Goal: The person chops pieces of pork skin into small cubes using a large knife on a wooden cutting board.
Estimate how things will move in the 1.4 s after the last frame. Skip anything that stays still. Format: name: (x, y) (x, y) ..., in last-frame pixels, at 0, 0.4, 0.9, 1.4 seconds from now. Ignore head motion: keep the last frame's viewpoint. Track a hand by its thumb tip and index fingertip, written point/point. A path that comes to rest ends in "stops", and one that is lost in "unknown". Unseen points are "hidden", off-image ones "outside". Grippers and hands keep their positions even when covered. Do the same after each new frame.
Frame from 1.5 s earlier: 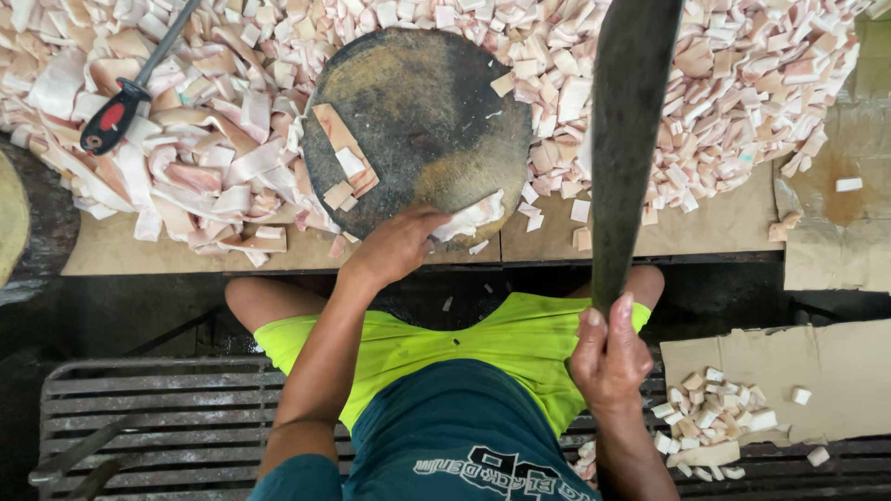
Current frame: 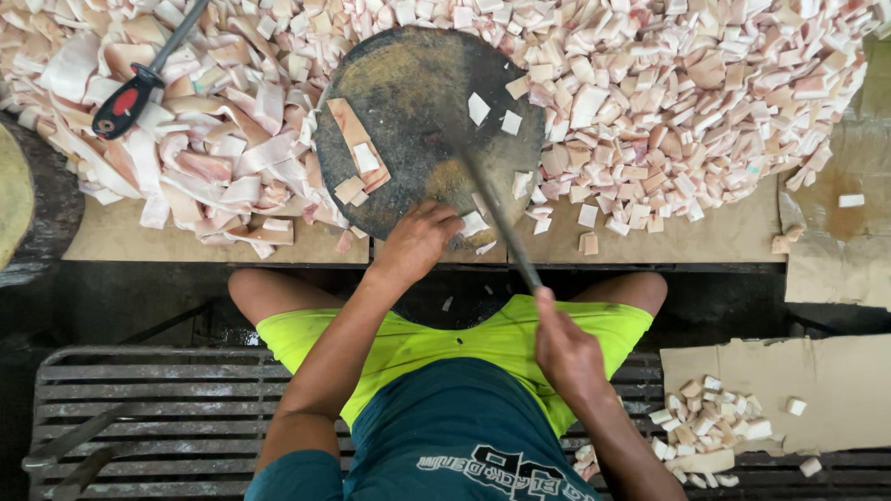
large knife: (501, 223) (489, 240) (583, 213) (560, 212)
pinkish-tan pork skin strip: (358, 143) (355, 134) (364, 130) (466, 175)
left hand: (441, 236)/(457, 226) (387, 159)/(361, 136) (370, 120)/(365, 125) (462, 194)/(469, 148)
right hand: (548, 325)/(545, 290) (549, 337)/(548, 297) (594, 299)/(607, 266) (570, 304)/(584, 269)

